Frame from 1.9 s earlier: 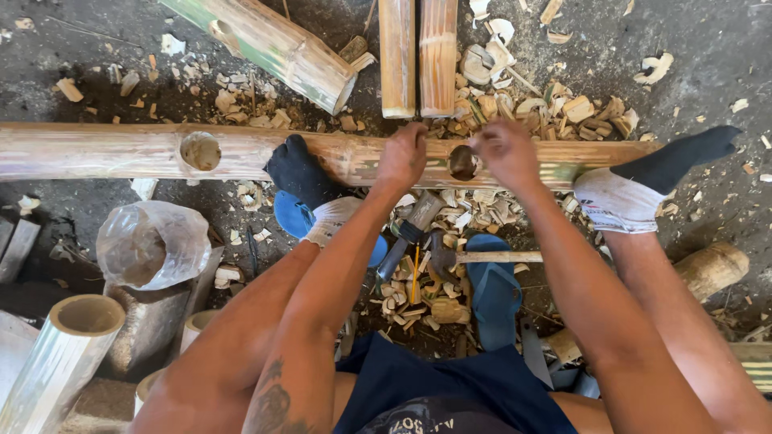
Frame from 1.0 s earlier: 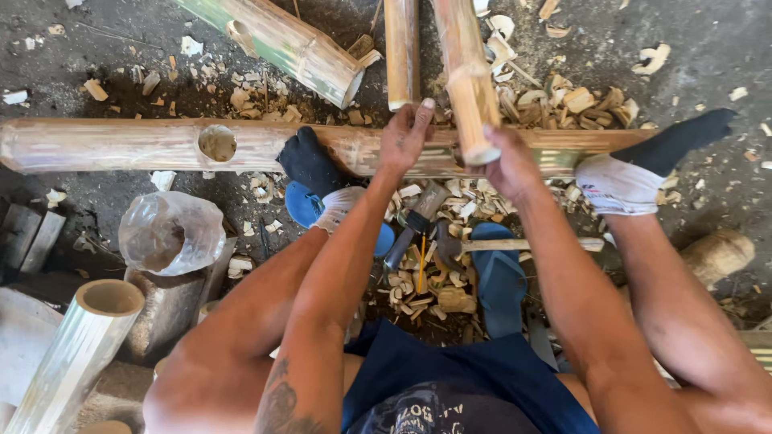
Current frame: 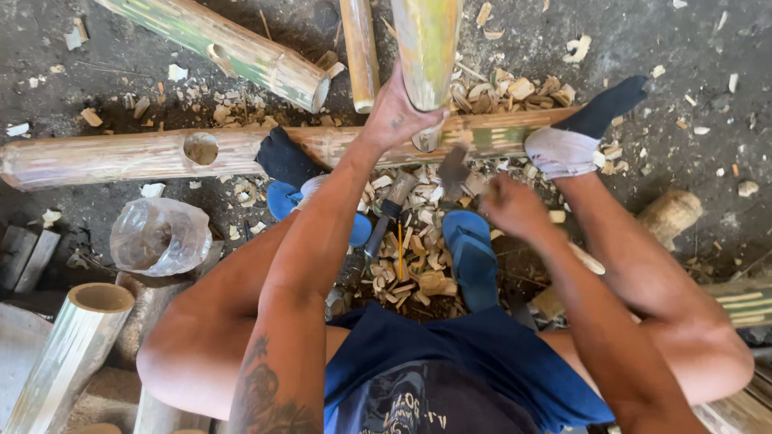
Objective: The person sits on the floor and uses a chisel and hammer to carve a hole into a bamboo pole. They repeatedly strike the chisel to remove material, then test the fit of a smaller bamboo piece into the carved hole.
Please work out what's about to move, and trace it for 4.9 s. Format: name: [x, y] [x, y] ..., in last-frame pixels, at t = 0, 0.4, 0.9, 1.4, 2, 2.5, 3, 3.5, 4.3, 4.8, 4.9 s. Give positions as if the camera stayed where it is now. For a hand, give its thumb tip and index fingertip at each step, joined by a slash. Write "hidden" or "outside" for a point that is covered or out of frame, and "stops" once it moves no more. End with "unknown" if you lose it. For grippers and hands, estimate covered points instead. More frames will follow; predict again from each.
short yellowish bamboo piece: [427, 54] [458, 72] [469, 74] [475, 74] [484, 109] [503, 146] [511, 168] [671, 159] [452, 56] [444, 63] [444, 63]
hammer with wooden handle: [513, 211] [718, 210] [703, 230] [662, 197] [489, 239] [478, 234] stops
left hand: [451, 117]/[414, 43] [469, 130]/[433, 58] [511, 92]/[459, 7] [509, 98]/[462, 19] [510, 164]/[489, 58] [517, 192]/[496, 97] [517, 212]/[510, 121] [613, 178]/[698, 102] [438, 150]/[445, 140] [427, 140]/[434, 136] [409, 116]/[415, 114]
right hand: [487, 196]/[495, 187] [668, 68]/[662, 49] [602, 92]/[606, 96] [692, 68]/[698, 77] [465, 206]/[467, 208] [572, 101]/[509, 129] [564, 120]/[504, 138] [668, 131]/[635, 104] [461, 84]/[480, 60] [468, 138]/[460, 152] [453, 157]/[447, 167]

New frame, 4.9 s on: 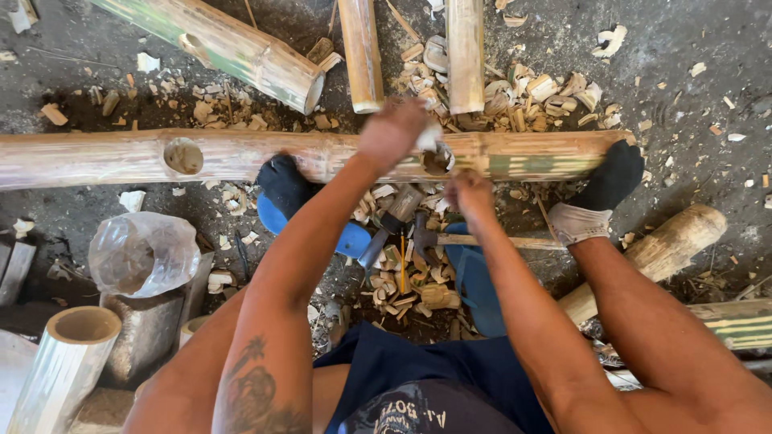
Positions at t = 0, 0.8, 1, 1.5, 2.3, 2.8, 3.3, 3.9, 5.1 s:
long pale bamboo pole with two holes: [314, 157] [373, 165] [395, 144] [424, 151] [411, 211] [273, 227] [286, 220] [211, 219] [377, 149]
left hand: [411, 125]/[418, 122] [288, 179]/[275, 197] [254, 162]/[265, 163] [201, 220]/[243, 120] [191, 248]/[237, 152] [326, 275]/[258, 190] [327, 246]/[254, 160] [279, 232]/[246, 155] [334, 143]/[322, 159]
right hand: [459, 169]/[452, 179] [441, 176]/[434, 176] [506, 153]/[502, 146] [714, 233]/[733, 98] [598, 248]/[644, 128] [562, 236]/[496, 173] [602, 240]/[553, 158] [566, 220]/[520, 147] [476, 152]/[467, 159]

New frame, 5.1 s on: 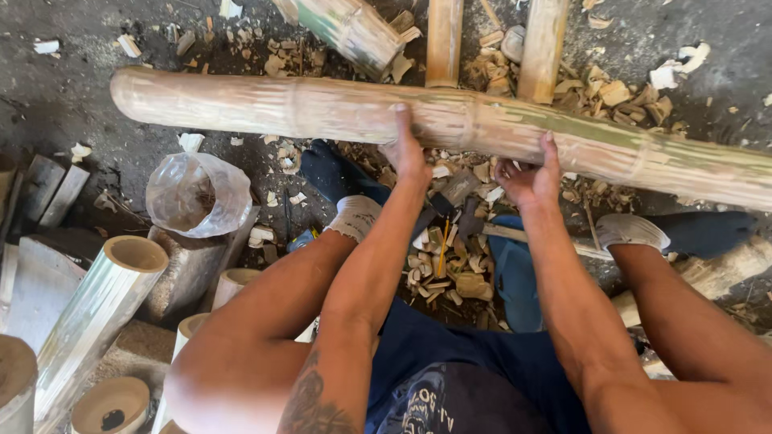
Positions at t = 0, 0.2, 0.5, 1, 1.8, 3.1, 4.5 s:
long pale bamboo pole with two holes: [452, 118] [458, 109] [452, 97] [466, 106] [480, 89] stops
green bamboo pole with two holes: [338, 20] [338, 20] [338, 20] outside [431, 83] [426, 158] [398, 172]
left hand: [405, 110]/[384, 128] [414, 108]/[381, 130] [401, 77]/[377, 120] [405, 76]/[369, 124] [414, 64]/[412, 79] [441, 153]/[423, 165] [306, 182]/[323, 143]
right hand: [544, 139]/[527, 148] [535, 143]/[530, 145] [469, 104]/[470, 110] [390, 41]/[395, 47] [652, 202]/[633, 209] [637, 169]/[611, 167] [573, 211]/[598, 189]

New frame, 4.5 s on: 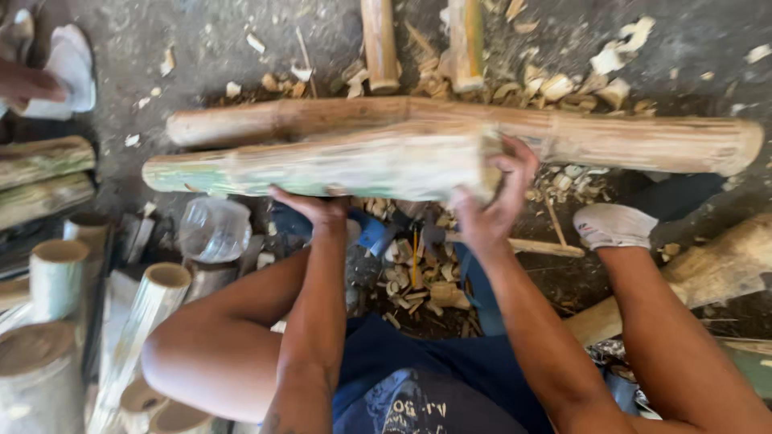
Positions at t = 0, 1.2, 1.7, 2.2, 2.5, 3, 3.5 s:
green bamboo pole with two holes: [320, 168] [365, 153] [363, 150] [376, 154] stops
short yellowish bamboo piece: [467, 41] [467, 41] [482, 3] [494, 1] [548, 4] outside [663, 135]
thick wooden club: [700, 268] [700, 268] [700, 268] [700, 268] [700, 268] [679, 303] outside
left hand: [277, 190]/[298, 159] [417, 159]/[423, 174] [437, 194]/[455, 144] [460, 118]/[455, 89] [597, 48]/[553, 25] outside [688, 143]/[696, 44]
right hand: [462, 183]/[488, 162] [602, 126]/[614, 127] [472, 60]/[510, 44] [521, 84]/[556, 55] [648, 203]/[724, 146] [600, 305]/[655, 335] outside

